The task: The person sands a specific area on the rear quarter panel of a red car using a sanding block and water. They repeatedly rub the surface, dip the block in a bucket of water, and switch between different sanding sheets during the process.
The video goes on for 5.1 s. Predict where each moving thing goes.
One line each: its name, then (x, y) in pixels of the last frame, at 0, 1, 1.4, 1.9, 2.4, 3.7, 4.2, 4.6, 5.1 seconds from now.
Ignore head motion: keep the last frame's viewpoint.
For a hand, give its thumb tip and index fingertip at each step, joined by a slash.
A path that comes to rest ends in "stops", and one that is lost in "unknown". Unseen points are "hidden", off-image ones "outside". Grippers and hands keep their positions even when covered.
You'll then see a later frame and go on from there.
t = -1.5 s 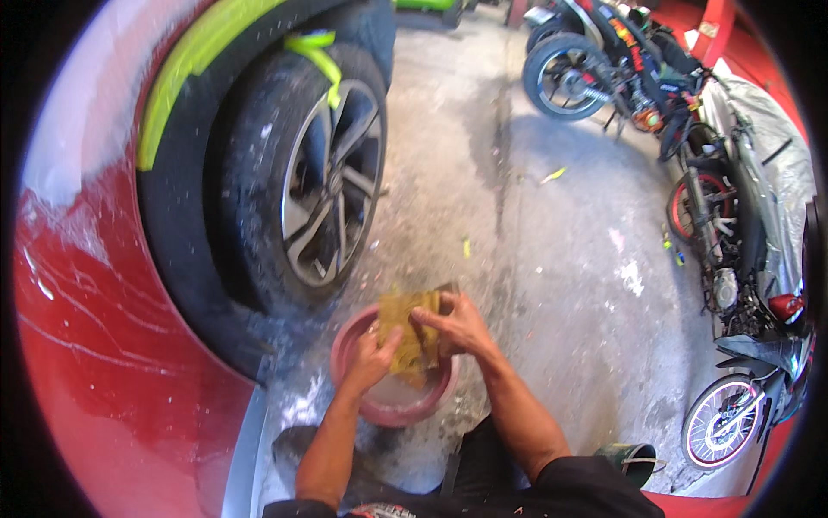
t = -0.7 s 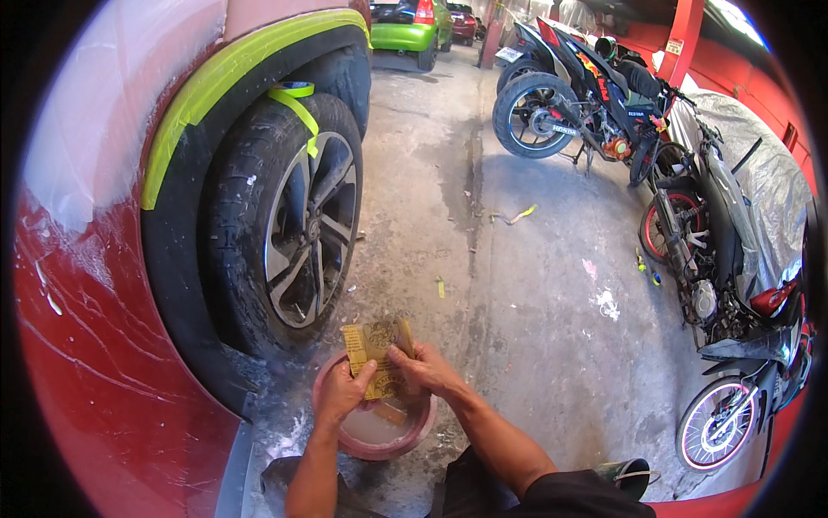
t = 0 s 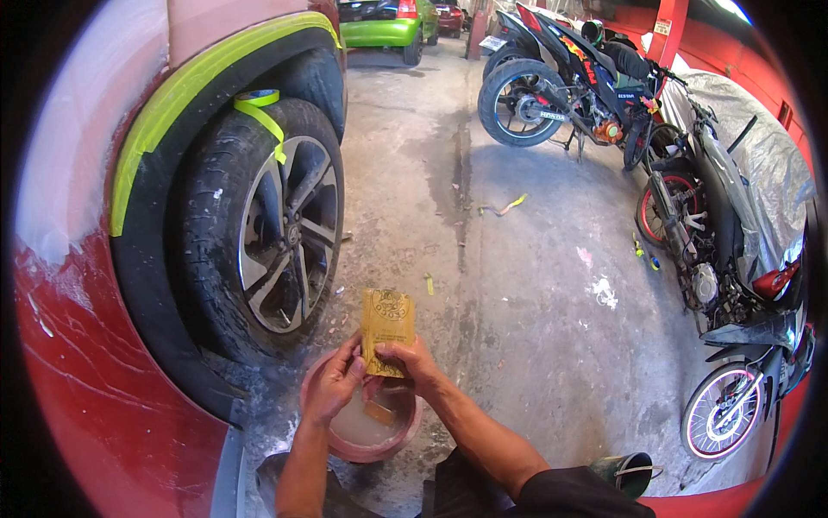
worn yellow-backed printed sandpaper: (388, 332) (483, 294) (467, 295) (460, 296) (458, 298) (424, 304) (412, 304) (435, 302) (417, 311)
brown sanding block: hidden (452, 341) (439, 352) (433, 353) (434, 361) (410, 368) (400, 372) (424, 368) (412, 373)
pink rag: (371, 386) (336, 331) (409, 362) (394, 362) stops
left hand: (358, 362)/(362, 338) (341, 330)/(337, 319) (417, 370)/(404, 342) (378, 363)/(360, 344) (363, 415)/(357, 407) (370, 409)/(366, 411) (361, 415)/(357, 412) (348, 380)/(335, 378) (322, 373)/(319, 367)
right hand: (381, 348)/(369, 341) (488, 294)/(473, 296) (475, 294)/(459, 295) (469, 295)/(454, 296) (463, 300)/(450, 297) (431, 310)/(416, 312) (423, 312)/(409, 315) (440, 303)/(424, 307) (416, 310)/(411, 309)

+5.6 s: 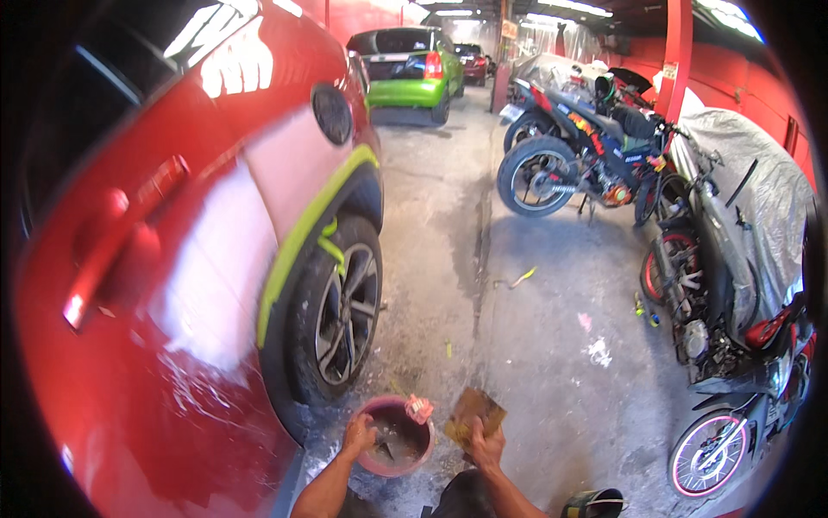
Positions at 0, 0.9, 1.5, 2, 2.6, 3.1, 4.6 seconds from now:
worn yellow-backed printed sandpaper: (475, 417) outside hidden hidden hidden hidden hidden
left hand: (371, 425)/(367, 417) outside unknown
right hand: (476, 419)/(482, 414) outside unknown

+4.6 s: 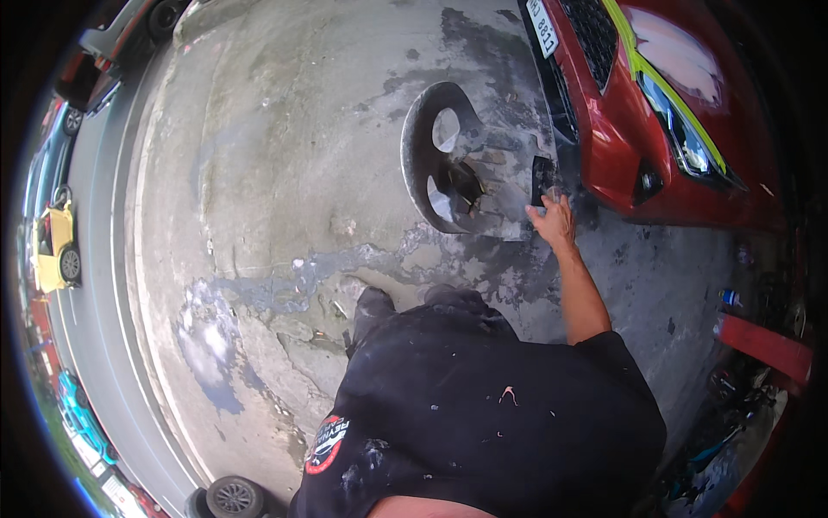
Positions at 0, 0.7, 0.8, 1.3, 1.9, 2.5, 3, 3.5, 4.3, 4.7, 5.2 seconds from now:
brown sanding block: (554, 197) (531, 119) (518, 65) outside outside outside outside outside hidden hidden hidden
left hand: (349, 389)/(351, 393) (249, 32)/(250, 38) (270, 34)/(270, 44) (297, 58)/(295, 69) outside outside outside outside outside outside outside
right hand: (536, 210)/(548, 198) (518, 106)/(523, 111) (499, 54)/(504, 60) outside outside outside outside outside outside outside outside

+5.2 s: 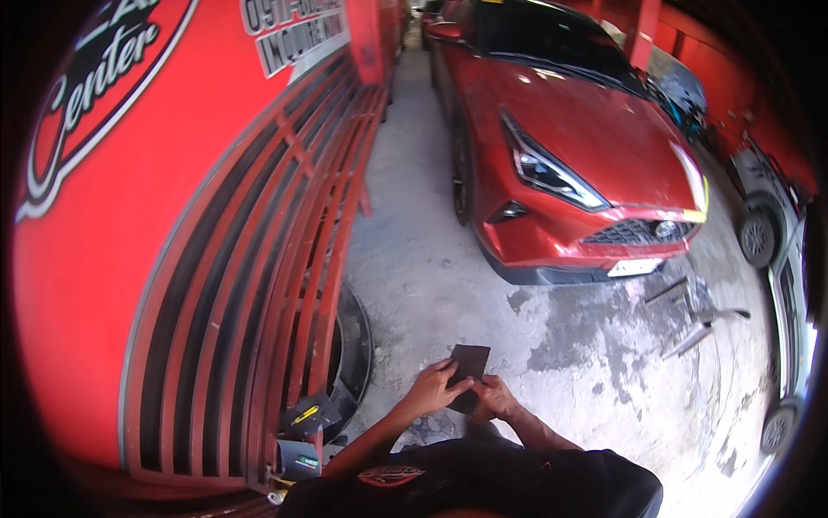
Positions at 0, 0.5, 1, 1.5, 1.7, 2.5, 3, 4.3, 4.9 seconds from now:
brown sanding block: hidden hidden (715, 414) (747, 411) (773, 376) (777, 352) hidden (745, 247) (742, 242)
black sandpaper sheet with pale yellow back: (467, 376) (686, 393) (737, 386) (757, 391) (780, 358) (783, 333) (773, 266) (737, 243) (734, 239)
left hand: (471, 383)/(456, 363) (647, 397)/(646, 387) (699, 359)/(698, 355) (749, 338)/(748, 338) (760, 322)/(758, 322) (761, 317)/(758, 313) (755, 287)/(752, 286) (701, 300)/(696, 296) (707, 294)/(704, 295)
right hand: (470, 399)/(467, 385) (677, 401)/(666, 405) (727, 399)/(718, 403) (750, 401)/(744, 404) (774, 366)/(768, 372) (780, 342)/(777, 348) (771, 270)/(770, 274) (738, 244)/(739, 245) (736, 240)/(737, 241)

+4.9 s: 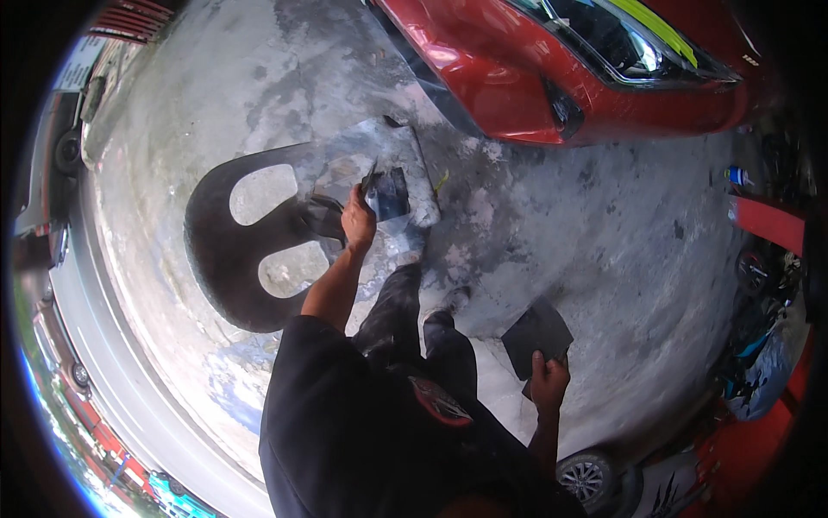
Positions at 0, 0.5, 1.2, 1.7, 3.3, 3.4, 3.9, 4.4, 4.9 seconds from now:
worn yellow-backed printed sandpaper: (370, 181) (512, 271) (663, 349) (635, 369) (616, 380) (615, 380) (617, 363) (634, 388) (688, 329)
brown sanding block: (529, 388) (591, 331) (616, 383) (630, 392) (652, 389) (650, 387) (647, 401) (647, 393) (693, 334)
black sandpaper sheet with pale yellow back: (536, 339) (553, 311) (636, 347) (672, 349) (615, 389) (614, 389) (617, 374) (635, 397) (690, 336)
left hand: (360, 198)/(359, 186) (520, 272)/(522, 266) (620, 341)/(623, 330) (637, 378)/(648, 362) (616, 376)/(623, 364) (617, 376)/(624, 366) (616, 370)/(625, 354) (638, 402)/(651, 376) (679, 334)/(687, 308)
right hand: (536, 354)/(537, 364) (566, 342)/(577, 326) (640, 371)/(642, 358) (646, 379)/(639, 366) (632, 393)/(629, 387) (631, 391)/(627, 386) (666, 405)/(671, 376) (635, 402)/(653, 387) (680, 376)/(691, 341)

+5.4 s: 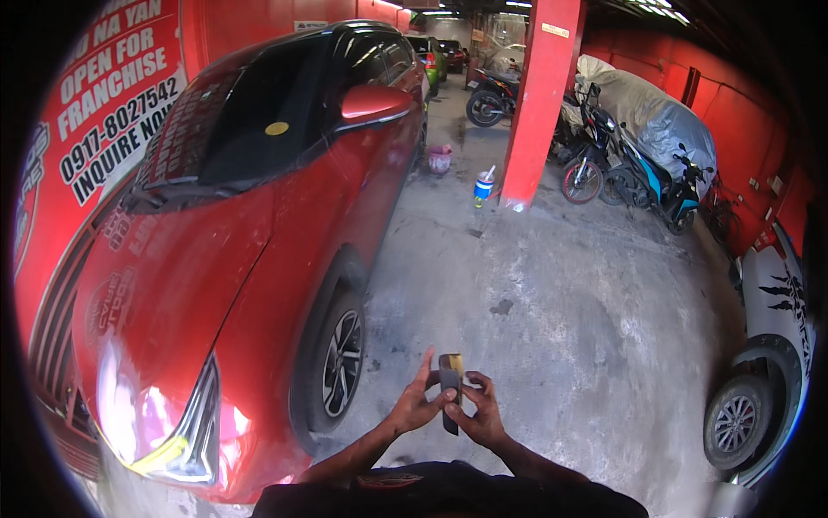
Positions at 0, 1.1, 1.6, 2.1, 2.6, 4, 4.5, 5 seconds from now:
worn yellow-backed printed sandpaper: (450, 386) (482, 134) (473, 109) (465, 104) (466, 123) (452, 134) (429, 91) (426, 84)
brown sanding block: (453, 382) (483, 133) (473, 109) (465, 104) (466, 123) (452, 134) (429, 91) (426, 84)
pink rag: hidden (447, 150) (447, 150) (447, 150) (447, 150) (445, 158) (434, 77) (422, 70)
black sandpaper sheet with pale yellow back: (450, 391) (482, 134) (473, 109) (466, 104) (466, 123) (452, 134) (429, 91) (426, 84)
left hand: (449, 391)/(430, 349) (485, 134)/(482, 129) (474, 112)/(472, 106) (461, 101)/(461, 103) (448, 126)/(445, 130) (446, 152)/(443, 154) (433, 78)/(434, 75) (421, 71)/(423, 70)
right hand: (444, 410)/(452, 384) (487, 141)/(485, 136) (474, 111)/(473, 109) (463, 103)/(463, 104) (465, 119)/(467, 125) (451, 131)/(452, 132) (430, 93)/(431, 90) (424, 86)/(427, 83)

